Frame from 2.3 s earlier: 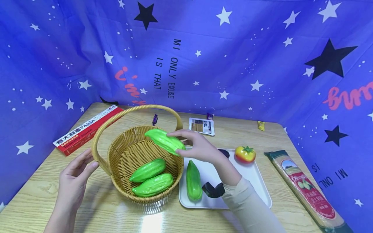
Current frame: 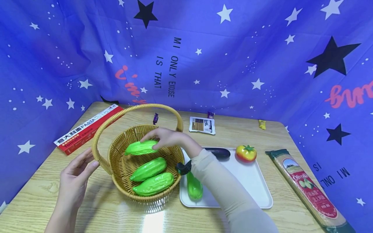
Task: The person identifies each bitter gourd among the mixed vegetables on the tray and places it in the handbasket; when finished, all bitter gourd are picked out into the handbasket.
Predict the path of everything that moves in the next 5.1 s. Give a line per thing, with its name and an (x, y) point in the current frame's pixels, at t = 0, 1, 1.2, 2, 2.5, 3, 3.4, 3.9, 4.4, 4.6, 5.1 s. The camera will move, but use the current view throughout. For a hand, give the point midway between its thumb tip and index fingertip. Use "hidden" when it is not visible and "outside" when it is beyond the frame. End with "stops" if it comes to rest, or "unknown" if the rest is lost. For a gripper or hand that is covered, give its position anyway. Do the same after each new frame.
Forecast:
green bitter gourd: (143, 148) (146, 157) stops
right hand: (154, 145) (159, 154) (156, 151) (149, 138) (154, 135) (159, 137) (165, 140) (174, 143) (186, 144) (189, 145) (196, 149)

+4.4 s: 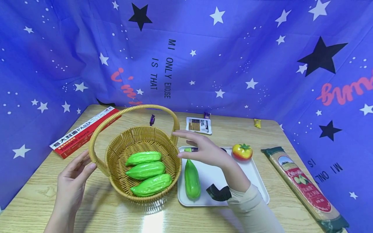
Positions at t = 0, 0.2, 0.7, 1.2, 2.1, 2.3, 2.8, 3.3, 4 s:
green bitter gourd: (192, 181) (192, 181) (192, 181) (192, 181) (192, 181) (192, 181) (193, 175) (193, 175) (197, 169)
right hand: (182, 143) (185, 145) (192, 148) (199, 155) (199, 168) (198, 172) (202, 174) (201, 174) (206, 171)

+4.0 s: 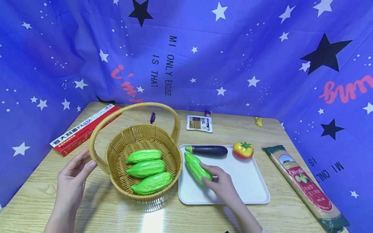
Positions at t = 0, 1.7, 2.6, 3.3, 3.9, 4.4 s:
green bitter gourd: (198, 168) (202, 159) (199, 156) (190, 154) (182, 152) (177, 149)
right hand: (207, 169) (211, 162) (208, 159) (201, 157) (193, 154) (188, 151)

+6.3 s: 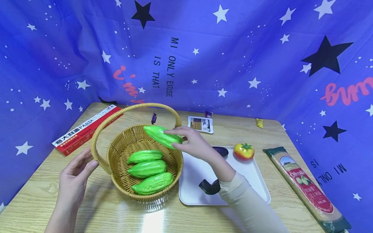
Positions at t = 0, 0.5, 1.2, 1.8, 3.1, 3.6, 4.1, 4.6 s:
green bitter gourd: (163, 137) (152, 135) (146, 131) (144, 130) (144, 138) (145, 141) (145, 144) (145, 145)
right hand: (174, 137) (165, 135) (158, 131) (156, 130) (155, 137) (156, 140) (156, 143) (157, 143)

